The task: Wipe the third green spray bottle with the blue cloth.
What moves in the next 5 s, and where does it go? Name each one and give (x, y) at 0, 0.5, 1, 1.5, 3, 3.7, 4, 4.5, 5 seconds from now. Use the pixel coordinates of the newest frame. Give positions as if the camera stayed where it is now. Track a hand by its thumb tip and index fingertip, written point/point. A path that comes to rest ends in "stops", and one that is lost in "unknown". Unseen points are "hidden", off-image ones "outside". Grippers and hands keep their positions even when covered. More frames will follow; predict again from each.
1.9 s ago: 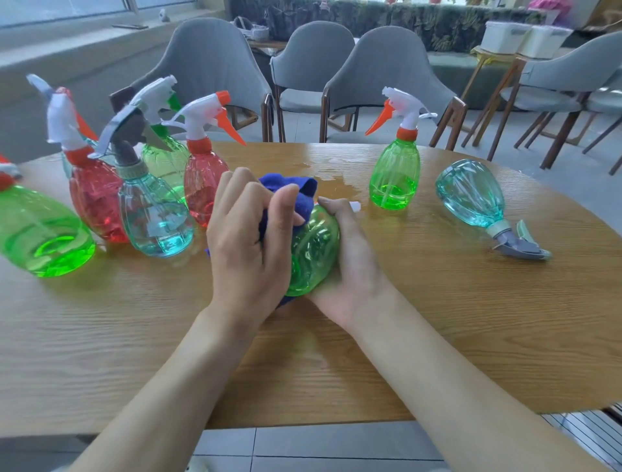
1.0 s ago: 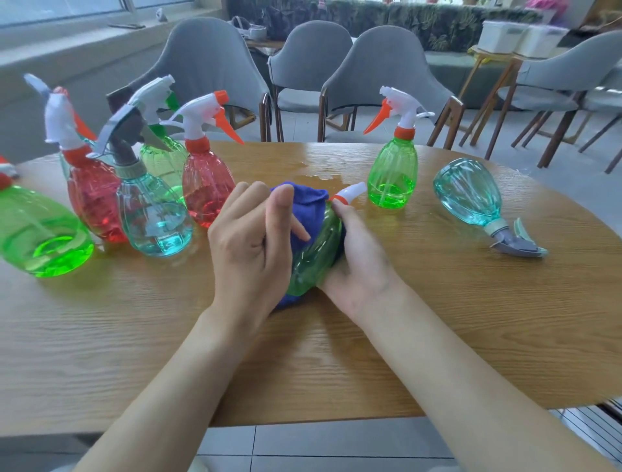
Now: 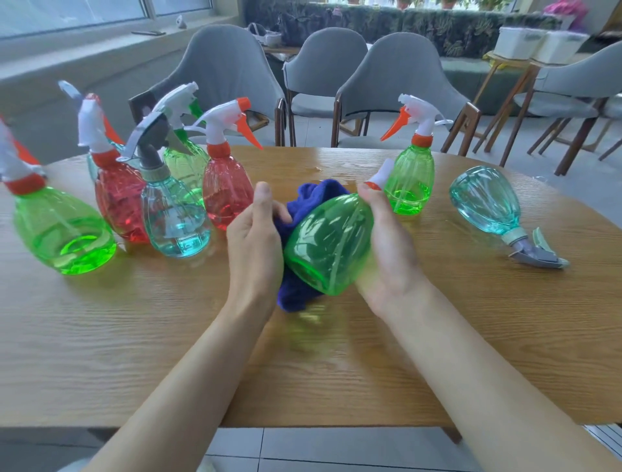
green spray bottle: (330, 241) (356, 264) (365, 266) (350, 243) (294, 240) (315, 204) (321, 205) (308, 193) (307, 197)
blue cloth: (301, 219) (368, 210) (363, 205) (320, 232) (313, 226) (354, 270) (362, 258) (350, 287) (355, 288)
left hand: (267, 182)/(292, 226) (366, 246)/(383, 226) (364, 238)/(379, 217) (314, 189)/(320, 205) (284, 196)/(326, 196) (306, 173)/(331, 189) (320, 175)/(332, 191) (331, 157)/(291, 163) (331, 177)/(306, 178)
right hand: (353, 189)/(339, 195) (408, 173)/(352, 204) (386, 171)/(346, 197) (357, 186)/(353, 194) (298, 236)/(289, 199) (383, 191)/(377, 204) (374, 192)/(378, 193) (382, 207)/(380, 225) (382, 201)/(386, 219)

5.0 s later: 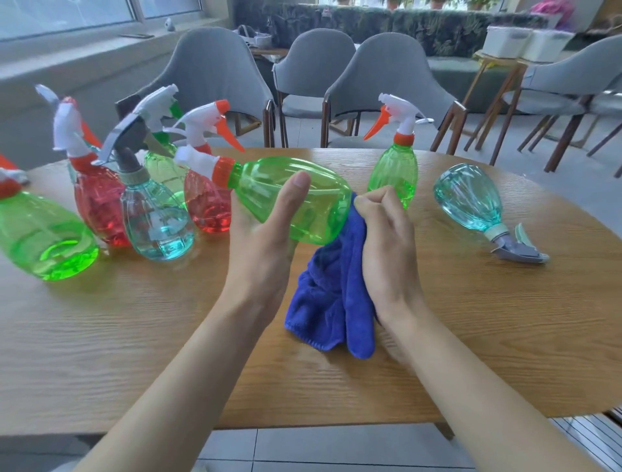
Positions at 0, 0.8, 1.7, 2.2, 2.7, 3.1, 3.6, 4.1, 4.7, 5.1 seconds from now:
green spray bottle: (286, 198) (309, 228) (325, 251) (323, 248) (318, 253) (320, 241) (310, 242) (316, 245) (324, 243) (315, 247)
blue cloth: (334, 287) (361, 263) (358, 253) (359, 252) (349, 250) (357, 254) (343, 258) (348, 261) (351, 268) (354, 266)
left hand: (307, 177)/(286, 178) (331, 191)/(306, 191) (340, 194)/(334, 216) (332, 196)/(336, 215) (286, 219)/(285, 239) (330, 196)/(325, 186) (323, 214)/(319, 177) (326, 214)/(320, 178) (342, 239)/(330, 195) (332, 227)/(321, 195)
right hand: (360, 200)/(363, 218) (382, 173)/(374, 176) (336, 195)/(330, 188) (336, 195)/(339, 192) (331, 201)/(326, 200) (338, 182)/(344, 187) (321, 198)/(328, 194) (320, 194)/(335, 196) (330, 190)/(359, 208) (336, 194)/(364, 208)

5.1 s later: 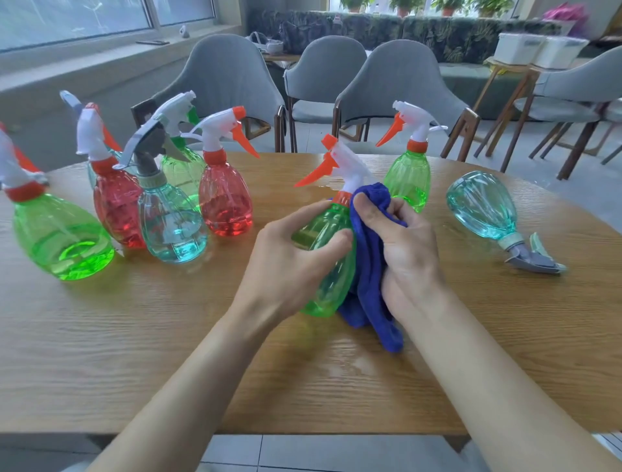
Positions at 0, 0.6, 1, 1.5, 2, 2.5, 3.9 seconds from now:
green spray bottle: (328, 253) (331, 255) (330, 256) (334, 257) (330, 264) (329, 272) (327, 255)
left hand: (346, 234)/(335, 201) (344, 227)/(344, 196) (349, 236)/(339, 203) (354, 242)/(345, 208) (344, 238)/(353, 217) (344, 246)/(354, 225) (345, 258)/(344, 212)
right hand: (351, 200)/(378, 215) (344, 200)/(359, 205) (370, 182)/(372, 209) (376, 180)/(374, 205) (360, 192)/(383, 189) (390, 197)/(393, 210) (359, 206)/(367, 205)

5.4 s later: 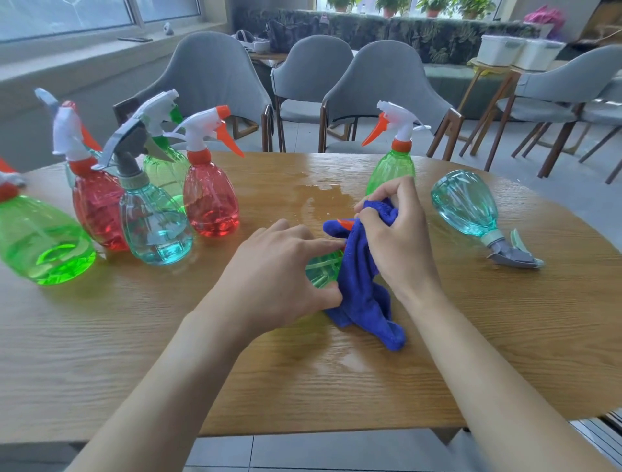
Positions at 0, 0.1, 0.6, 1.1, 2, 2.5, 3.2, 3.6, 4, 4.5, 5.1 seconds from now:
green spray bottle: (324, 268) (326, 268) (323, 266) (322, 260) (299, 263) (324, 271) (300, 266) (304, 261) (311, 275) stops
blue cloth: (362, 280) (363, 281) (361, 283) (350, 277) (362, 278) (365, 285) (349, 271) (362, 271) (359, 280) (363, 290) (358, 287)
left hand: (341, 283)/(348, 237) (343, 283)/(347, 237) (344, 277)/(345, 234) (338, 269)/(326, 232) (319, 248)/(318, 225) (327, 225)/(336, 221) (333, 222)/(308, 201) (297, 200)/(312, 213) (307, 210)/(328, 225) (310, 211)/(334, 233) (302, 214)/(308, 228)
right hand: (369, 210)/(375, 202) (366, 216)/(375, 207) (366, 215)/(360, 215) (345, 207)/(345, 198) (385, 201)/(378, 201) (366, 198)/(382, 204) (357, 180)/(341, 201) (385, 185)/(367, 205) (335, 211)/(331, 196) (346, 207)/(348, 206) (334, 206)/(336, 181)

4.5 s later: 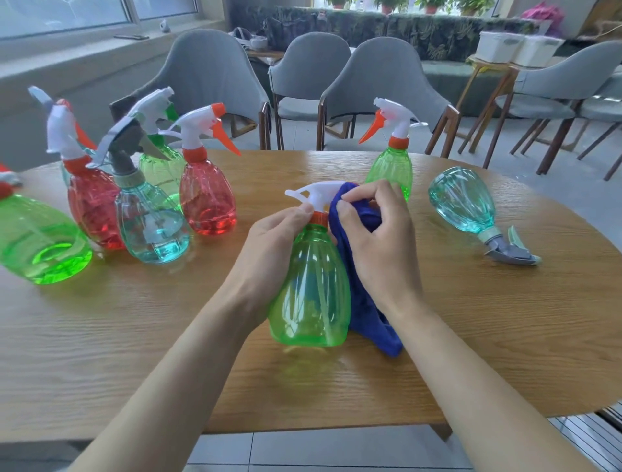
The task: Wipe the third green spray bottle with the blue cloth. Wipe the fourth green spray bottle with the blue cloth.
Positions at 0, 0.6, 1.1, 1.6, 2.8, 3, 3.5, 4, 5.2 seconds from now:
green spray bottle: (311, 278) (310, 276) (305, 277) (302, 282) (296, 271) (296, 278) (304, 260) (313, 262) (258, 229)
blue cloth: (360, 287) (354, 284) (360, 307) (356, 302) (356, 286) (355, 286) (358, 288) (360, 309) (333, 276)
left hand: (306, 209)/(330, 230) (298, 212)/(304, 226) (295, 209)/(299, 225) (312, 204)/(307, 227) (292, 196)/(296, 211) (299, 200)/(302, 217) (272, 190)/(287, 201) (284, 186)/(293, 199) (292, 253)/(233, 204)
right hand: (342, 204)/(345, 204) (330, 203)/(332, 178) (319, 211)/(309, 204) (335, 198)/(327, 181) (338, 187)/(327, 219) (345, 184)/(327, 202) (332, 208)/(333, 217) (318, 196)/(318, 200) (323, 282)/(325, 230)

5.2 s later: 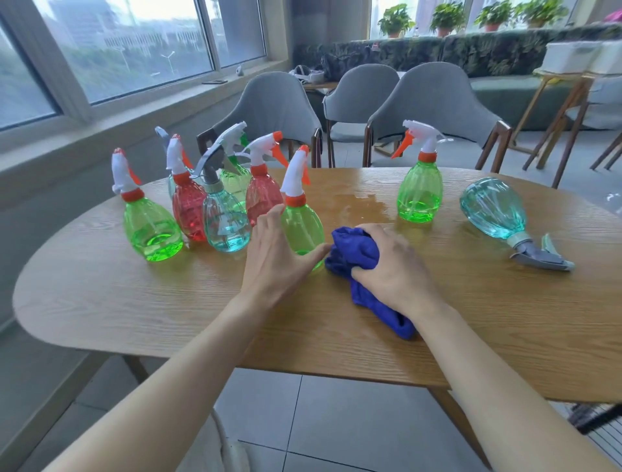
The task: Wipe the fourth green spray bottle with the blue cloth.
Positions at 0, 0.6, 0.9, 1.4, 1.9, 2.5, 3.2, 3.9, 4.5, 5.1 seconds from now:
green spray bottle: (302, 226) (281, 225) stops
blue cloth: (362, 268) (391, 243) (399, 239) (409, 256) (452, 242) (436, 217) (376, 223) (360, 228) (378, 215) (346, 234)
green spray bottle: (420, 190) (420, 190) (420, 190) (420, 190) (425, 181) (383, 193) (350, 221) (348, 226) (360, 240) (341, 214)
left hand: (328, 246)/(284, 206) (373, 235)/(345, 208) (366, 201)/(364, 213) (403, 177)/(419, 196) (439, 204)/(399, 175) (406, 205)/(375, 185) (345, 188)/(358, 209) (332, 200)/(349, 233) (347, 212)/(351, 238) (323, 204)/(347, 237)
right hand: (353, 272)/(356, 229) (382, 231)/(393, 210) (420, 219)/(422, 218) (409, 214)/(406, 210) (462, 208)/(468, 205) (429, 213)/(456, 206) (380, 195)/(355, 208) (358, 228)/(356, 204) (377, 216)/(386, 199) (344, 240)/(348, 214)

